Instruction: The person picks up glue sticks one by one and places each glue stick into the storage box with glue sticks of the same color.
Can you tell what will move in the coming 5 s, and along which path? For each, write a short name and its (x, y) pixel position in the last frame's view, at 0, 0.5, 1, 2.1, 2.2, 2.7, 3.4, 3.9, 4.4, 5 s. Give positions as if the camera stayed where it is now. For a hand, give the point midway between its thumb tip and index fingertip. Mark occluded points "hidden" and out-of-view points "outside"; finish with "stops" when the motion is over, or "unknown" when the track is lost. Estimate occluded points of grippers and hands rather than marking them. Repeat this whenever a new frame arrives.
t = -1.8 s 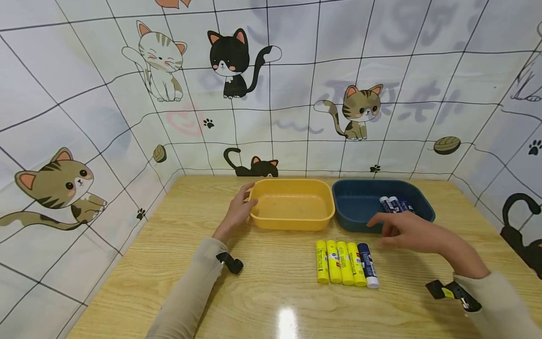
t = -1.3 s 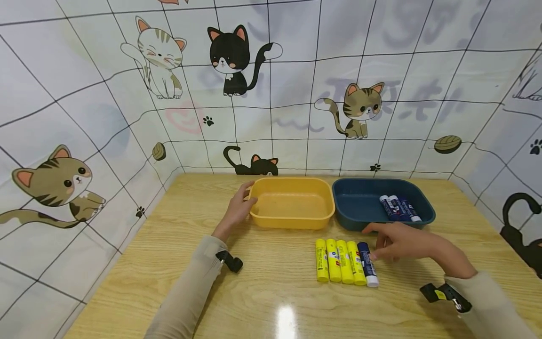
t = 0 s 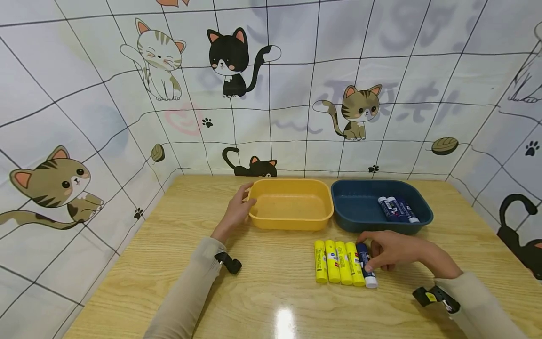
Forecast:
dark blue glue stick: (366, 265) (366, 264) (368, 263) (374, 255) (374, 255) (374, 253) (372, 246) (372, 238) (373, 218) (375, 191)
right hand: (363, 257) (364, 257) (365, 256) (369, 248) (370, 248) (369, 249) (366, 240) (368, 232) (369, 211) (372, 186)

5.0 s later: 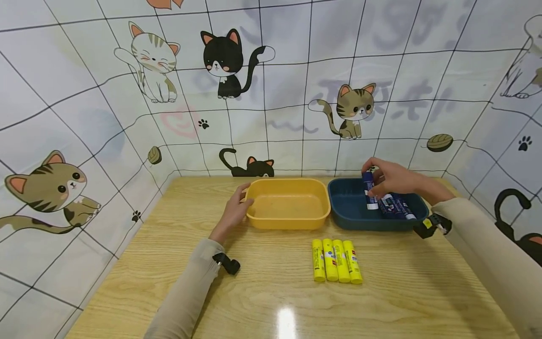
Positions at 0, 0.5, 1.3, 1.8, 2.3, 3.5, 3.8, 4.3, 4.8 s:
dark blue glue stick: (370, 189) (374, 186) (375, 194) (375, 195) (377, 204) stops
right hand: (368, 184) (374, 179) (374, 186) (374, 189) (376, 195) (376, 192) (376, 182) (365, 197) (356, 219)

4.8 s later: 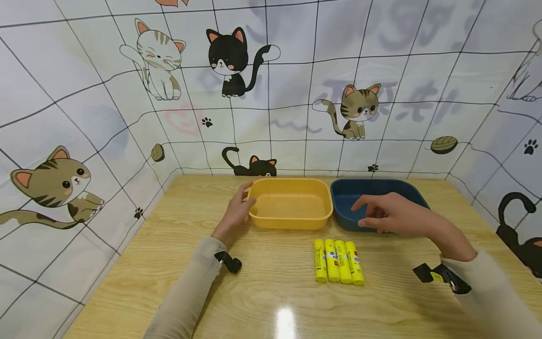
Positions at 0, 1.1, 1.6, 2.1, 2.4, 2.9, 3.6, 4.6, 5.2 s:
yellow glue stick: (355, 263) (355, 263) (356, 263) (357, 259) (357, 258) (357, 253) (357, 248) (353, 237) (341, 216)
right hand: (359, 219) (352, 254) (354, 258) (356, 254) (355, 254) (355, 251) (355, 244) (351, 231) (340, 211)

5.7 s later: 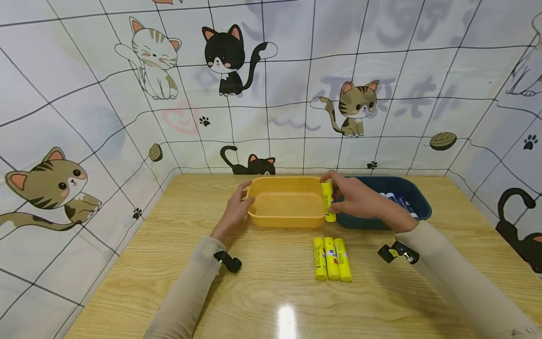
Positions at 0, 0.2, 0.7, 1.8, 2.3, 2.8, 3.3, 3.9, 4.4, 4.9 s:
yellow glue stick: (329, 202) (323, 197) (317, 188) (314, 197) (315, 202) stops
right hand: (328, 196) (323, 191) (315, 183) (314, 190) (314, 195) (315, 197) (314, 194) (318, 191) (337, 215) (344, 243)

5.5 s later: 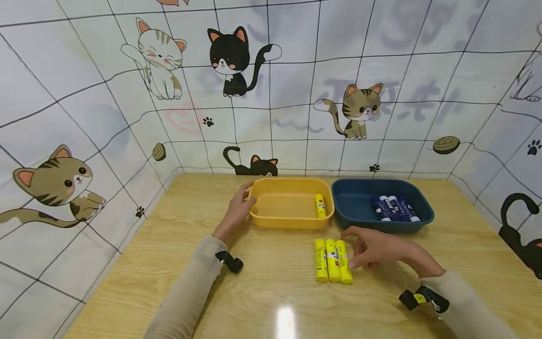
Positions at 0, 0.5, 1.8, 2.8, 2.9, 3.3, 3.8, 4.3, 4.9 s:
yellow glue stick: (344, 262) (344, 262) (350, 255) (349, 239) (348, 232) (336, 206) (318, 183) (311, 181) (309, 194)
right hand: (348, 251) (345, 255) (350, 253) (348, 235) (347, 229) (339, 202) (322, 178) (313, 175) (311, 186)

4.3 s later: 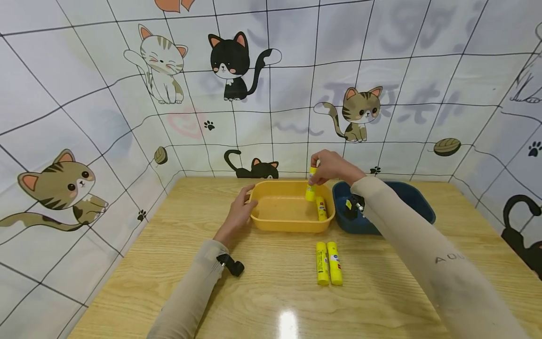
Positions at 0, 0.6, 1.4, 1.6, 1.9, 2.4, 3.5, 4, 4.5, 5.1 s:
yellow glue stick: (312, 184) (310, 196) (310, 204) (312, 206) stops
right hand: (314, 177) (311, 188) (311, 195) (313, 197) (314, 198) (314, 201) (309, 193) (317, 200) (329, 220) (334, 243)

